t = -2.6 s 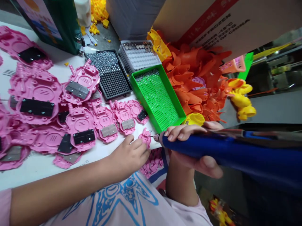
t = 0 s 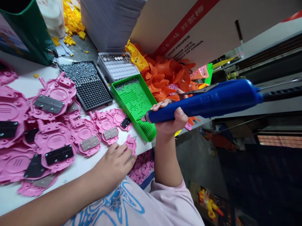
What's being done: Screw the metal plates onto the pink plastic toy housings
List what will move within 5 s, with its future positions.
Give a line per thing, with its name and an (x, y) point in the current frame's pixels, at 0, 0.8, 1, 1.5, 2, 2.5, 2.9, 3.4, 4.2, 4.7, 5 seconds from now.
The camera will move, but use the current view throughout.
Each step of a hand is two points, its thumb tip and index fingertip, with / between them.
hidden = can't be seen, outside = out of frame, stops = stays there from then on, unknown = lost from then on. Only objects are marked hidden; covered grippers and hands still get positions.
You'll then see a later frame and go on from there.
blue electric screwdriver: (204, 104) (231, 120) (213, 136) (201, 137) (186, 150) (218, 153) (231, 114) (201, 102) (235, 119) (206, 138) (198, 133)
pink toy housing with gray plate: (130, 146) (131, 147) (130, 146) (131, 147) (130, 147) (136, 154) stops
pink toy housing with gray plate: (106, 127) (106, 127) (106, 127) (106, 127) (106, 127) (106, 127) (104, 125) (126, 144) stops
left hand: (130, 165)/(135, 158) (130, 164)/(135, 159) (130, 164)/(135, 158) (130, 165)/(134, 160) (131, 163)/(135, 160) (138, 182)/(141, 167) (111, 139)/(116, 130) (128, 160)/(130, 157) (126, 162)/(129, 160) (126, 160)/(130, 156) (127, 160)/(129, 157)
right hand: (177, 108)/(179, 91) (212, 122)/(205, 102) (202, 144)/(191, 123) (180, 146)/(173, 127) (162, 165)/(163, 132) (200, 160)/(190, 137) (196, 117)/(192, 105) (175, 106)/(178, 91) (209, 121)/(198, 108) (182, 145)/(167, 135) (176, 141)/(164, 129)

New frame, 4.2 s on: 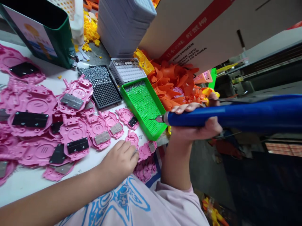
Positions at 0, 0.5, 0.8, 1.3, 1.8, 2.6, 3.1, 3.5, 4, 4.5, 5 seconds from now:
blue electric screwdriver: (236, 116) (211, 130) (204, 127) (199, 136) (225, 124) (204, 100) (226, 109) (205, 131) (200, 130) (196, 138) (197, 144)
right hand: (213, 118)/(203, 107) (189, 138)/(175, 129) (183, 135)/(173, 125) (173, 146)/(171, 121) (210, 128)/(202, 110) (184, 104)/(174, 102) (209, 112)/(200, 100) (196, 142)/(184, 124) (188, 137)/(173, 128) (179, 146)/(176, 124) (171, 150)/(168, 126)

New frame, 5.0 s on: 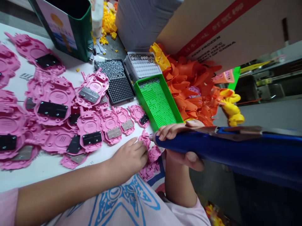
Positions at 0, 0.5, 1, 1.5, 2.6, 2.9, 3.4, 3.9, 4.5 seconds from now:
blue electric screwdriver: (229, 151) (250, 151) (270, 115) (234, 101) (259, 134) (236, 139) (227, 136) (223, 138) (217, 146)
pink toy housing with gray plate: (111, 127) (111, 127) (111, 127) (119, 126) (139, 140) stops
left hand: (146, 157)/(147, 154) (149, 165)/(150, 162) (129, 141)/(136, 135) (135, 146)/(141, 141) (143, 159)/(145, 156) stops
right hand: (193, 153)/(191, 127) (217, 157)/(201, 138) (227, 115)/(216, 107) (209, 104)/(205, 94) (243, 137)/(226, 116) (217, 145)/(197, 131) (208, 142)/(190, 131) (205, 145)/(192, 128) (198, 155)/(199, 123)

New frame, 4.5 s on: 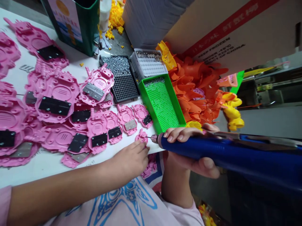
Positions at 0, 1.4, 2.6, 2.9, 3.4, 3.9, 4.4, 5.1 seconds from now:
blue electric screwdriver: (231, 154) (244, 105) (248, 104) (272, 113) (245, 104) (245, 105) (269, 116) (235, 141)
right hand: (208, 161)/(211, 128) (221, 105)/(206, 101) (223, 105)/(205, 104) (238, 111)/(220, 106) (222, 105)/(203, 103) (222, 106)/(202, 103) (253, 118)/(236, 102) (219, 147)/(215, 124)

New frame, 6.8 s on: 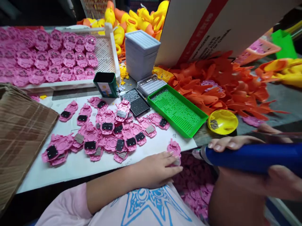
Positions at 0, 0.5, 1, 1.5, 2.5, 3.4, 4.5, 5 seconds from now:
blue electric screwdriver: (262, 136) outside (271, 80) (236, 79) (270, 95) (234, 109) (234, 75) (236, 75)
pink toy housing with black plate: (129, 137) (127, 132) (170, 147) (167, 146) stops
left hand: (172, 176)/(179, 166) (134, 144)/(137, 134) (170, 159)/(177, 154) (166, 157)/(174, 152) stops

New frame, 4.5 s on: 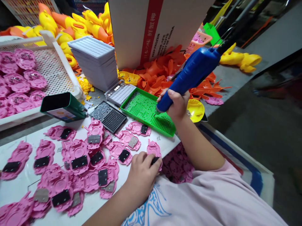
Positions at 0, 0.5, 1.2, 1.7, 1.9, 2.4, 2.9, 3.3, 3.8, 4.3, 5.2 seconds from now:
blue electric screwdriver: (189, 77) (190, 76) (215, 106) (210, 111) (209, 109) (200, 124) (223, 120) (244, 86) (191, 81) (184, 81) (192, 106)
pink toy housing with black plate: (154, 154) (154, 155) (154, 154) (155, 155) (155, 154) (155, 153) (163, 159) hidden hidden hidden hidden
pink toy housing with gray plate: (129, 140) (129, 140) (129, 140) (129, 140) (129, 140) (129, 140) (129, 140) (128, 139) (147, 151) stops
left hand: (155, 169)/(161, 159) (156, 169)/(162, 160) (157, 168)/(162, 160) (158, 168)/(162, 159) (158, 168)/(162, 160) (159, 169)/(163, 160) (166, 181)/(169, 166) (142, 152)/(139, 141) (154, 164)/(155, 155) (156, 166)/(157, 157) (156, 164)/(157, 156)
right hand: (167, 90)/(168, 93) (169, 88)/(171, 89) (187, 129)/(178, 116) (183, 132)/(173, 123) (183, 132)/(174, 122) (176, 145)/(168, 124) (196, 144)/(182, 125) (203, 103)/(199, 98) (172, 91)/(169, 96) (166, 93)/(165, 96) (170, 126)/(163, 114)

